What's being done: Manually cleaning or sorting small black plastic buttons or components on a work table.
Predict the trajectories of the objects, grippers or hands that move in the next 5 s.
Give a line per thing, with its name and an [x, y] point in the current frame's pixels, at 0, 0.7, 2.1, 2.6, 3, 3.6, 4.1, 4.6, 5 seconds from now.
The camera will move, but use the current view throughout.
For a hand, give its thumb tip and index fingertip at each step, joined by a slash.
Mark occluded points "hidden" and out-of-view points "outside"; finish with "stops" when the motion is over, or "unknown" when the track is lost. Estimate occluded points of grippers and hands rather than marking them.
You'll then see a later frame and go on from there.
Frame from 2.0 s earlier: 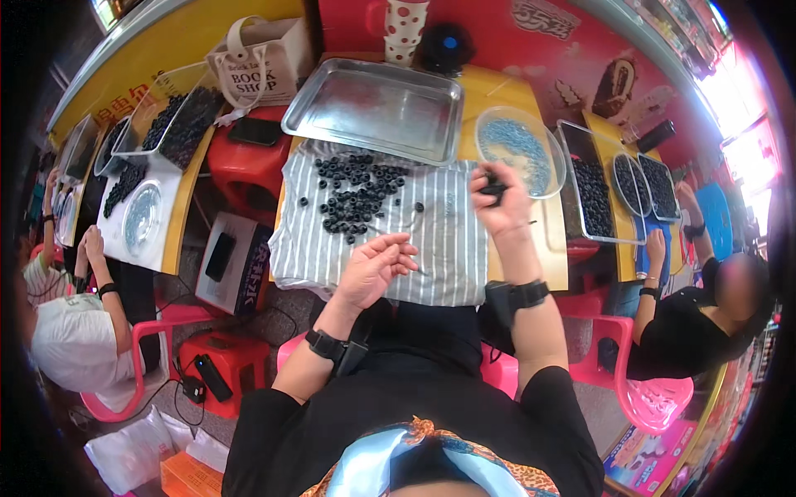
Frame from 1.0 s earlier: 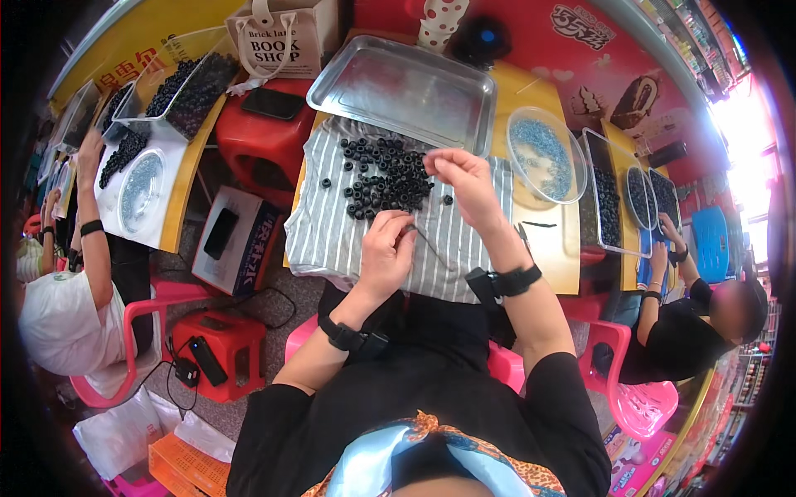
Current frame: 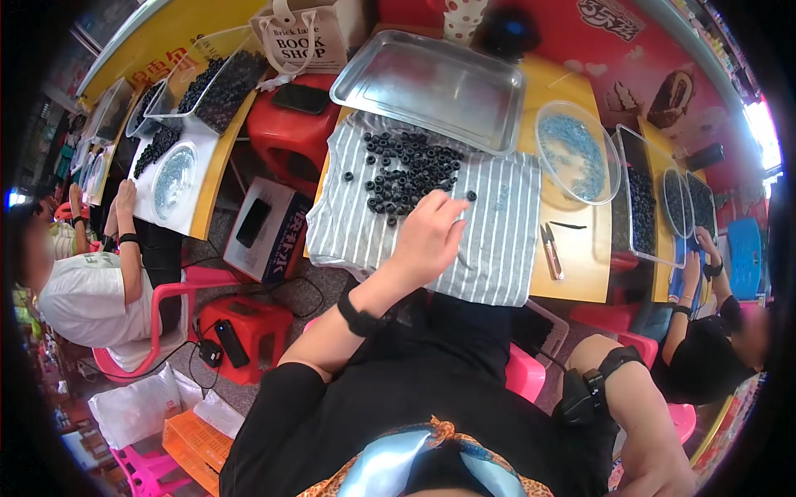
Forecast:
black ring-shaped button: [471, 196] hidden [459, 248] [455, 235] [453, 236] [463, 248] [453, 229] [453, 235] [453, 236]
left hand: [459, 223]/[464, 205] [456, 203]/[458, 197] [452, 244]/[460, 235] [444, 232]/[451, 223] [449, 238]/[454, 229] [461, 253]/[463, 245] [450, 233]/[454, 223] [448, 238]/[453, 229] [446, 239]/[455, 227]

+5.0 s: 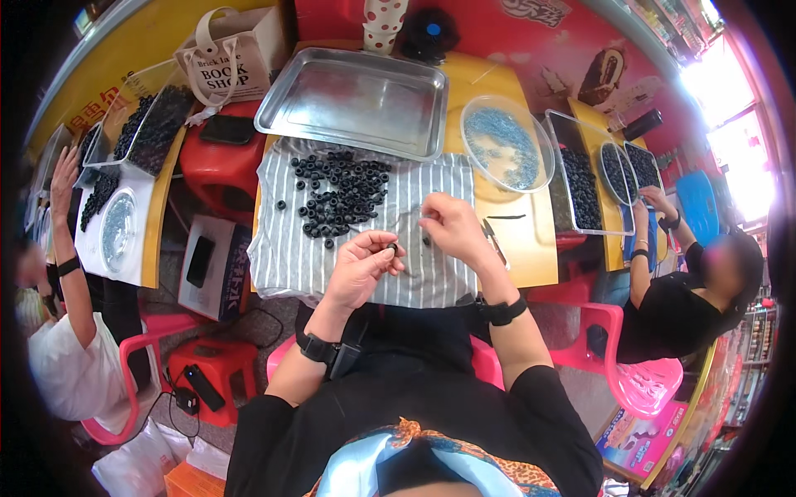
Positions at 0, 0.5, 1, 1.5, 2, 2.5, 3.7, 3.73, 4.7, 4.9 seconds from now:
black ring-shaped button: [393, 247] [394, 246] [428, 253] [414, 236] hidden hidden hidden hidden hidden hidden
left hand: [388, 250]/[394, 237] [389, 249]/[396, 239] [427, 253]/[431, 246] [411, 222]/[411, 238] [414, 220]/[414, 229] [418, 226]/[416, 235] [410, 224]/[409, 240] [411, 223]/[409, 241] [417, 235]/[418, 232] [416, 235]/[416, 239]
right hand: [428, 220]/[430, 215] [445, 226]/[444, 219] [436, 257]/[440, 251] [422, 240]/[426, 235] [425, 233]/[426, 232] [421, 237]/[424, 238] [420, 236]/[422, 236] [422, 237]/[423, 237] [427, 236]/[428, 234] [425, 242]/[427, 242]

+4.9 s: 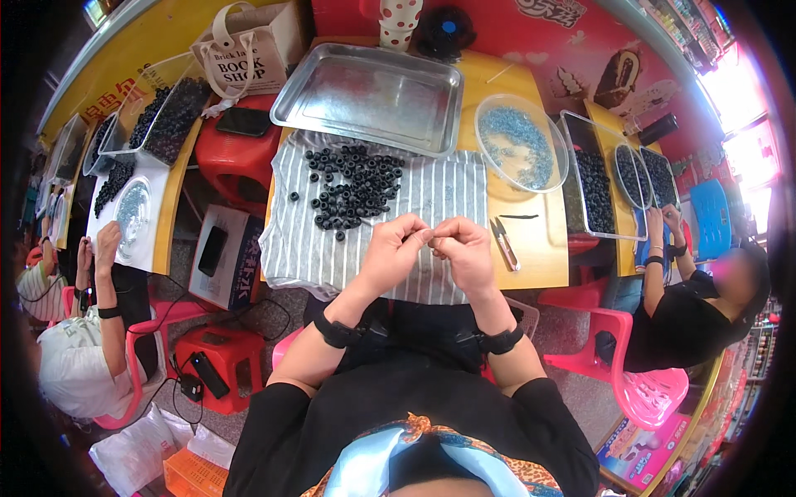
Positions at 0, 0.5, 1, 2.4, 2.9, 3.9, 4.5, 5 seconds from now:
black ring-shaped button: hidden hidden [404, 245] [412, 259] [412, 254] [416, 260] [419, 266] [408, 265]
left hand: [427, 231]/[427, 235] [409, 223]/[407, 222] [404, 249]/[410, 235] [405, 262]/[408, 252] [406, 255]/[410, 247] [408, 256]/[419, 241] [412, 263]/[419, 239] [405, 263]/[411, 244]
right hand: [435, 239]/[438, 238] [452, 238]/[454, 238] [429, 248]/[428, 244] [443, 248]/[445, 246] [441, 248]/[440, 243] [421, 268]/[421, 255] [418, 277]/[413, 262] [412, 273]/[410, 262]

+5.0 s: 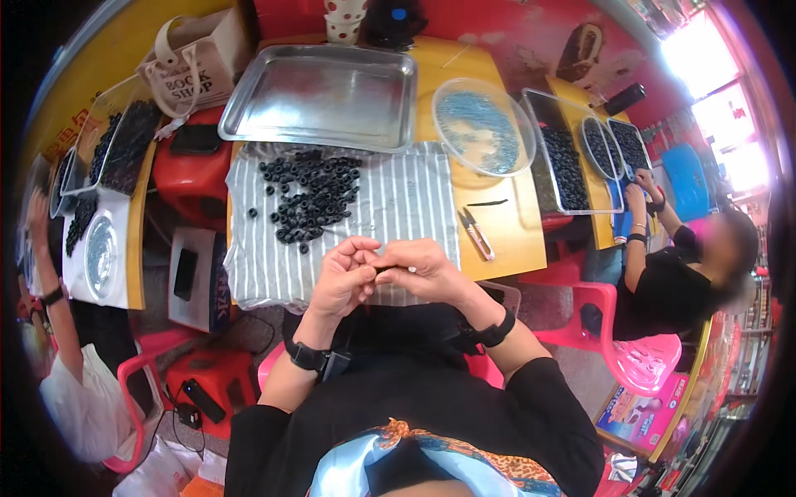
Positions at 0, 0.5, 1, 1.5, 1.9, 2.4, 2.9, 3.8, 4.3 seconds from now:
black ring-shaped button: [303, 248] [303, 248] [303, 248] [303, 248] [303, 248] [303, 248] [303, 248] [365, 251] [356, 255]
left hand: [376, 267]/[380, 246] [373, 258]/[380, 246] [376, 259]/[385, 246] [378, 262]/[382, 234] [377, 280]/[383, 239] [385, 266]/[398, 243] [313, 253]/[301, 247] [358, 247]/[376, 247] [357, 248]/[373, 252]
right hand: [384, 277]/[381, 266] [388, 265]/[387, 257] [391, 265]/[391, 264] [387, 270]/[386, 259] [384, 288]/[379, 282] [505, 211]/[510, 201] [455, 224]/[456, 211] [381, 251]/[374, 242] [373, 260]/[368, 247]

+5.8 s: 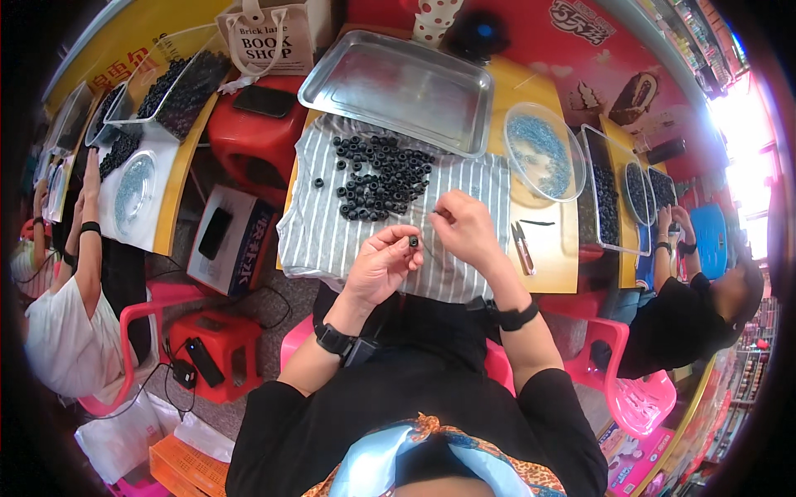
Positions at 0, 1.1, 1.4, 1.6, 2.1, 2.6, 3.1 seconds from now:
black ring-shaped button: [413, 241] [444, 243] [447, 249] [437, 253] hidden hidden hidden
left hand: [403, 240]/[416, 230] [434, 241]/[446, 234] [436, 245]/[444, 222] [429, 249]/[436, 222] [436, 252]/[445, 231] [372, 221]/[369, 209] [381, 225]/[380, 216]
right hand: [435, 220]/[443, 217] [448, 251]/[448, 248] [450, 256]/[442, 242] [443, 261]/[432, 246] [505, 240]/[502, 228] [532, 218]/[532, 208] [428, 225]/[432, 220]

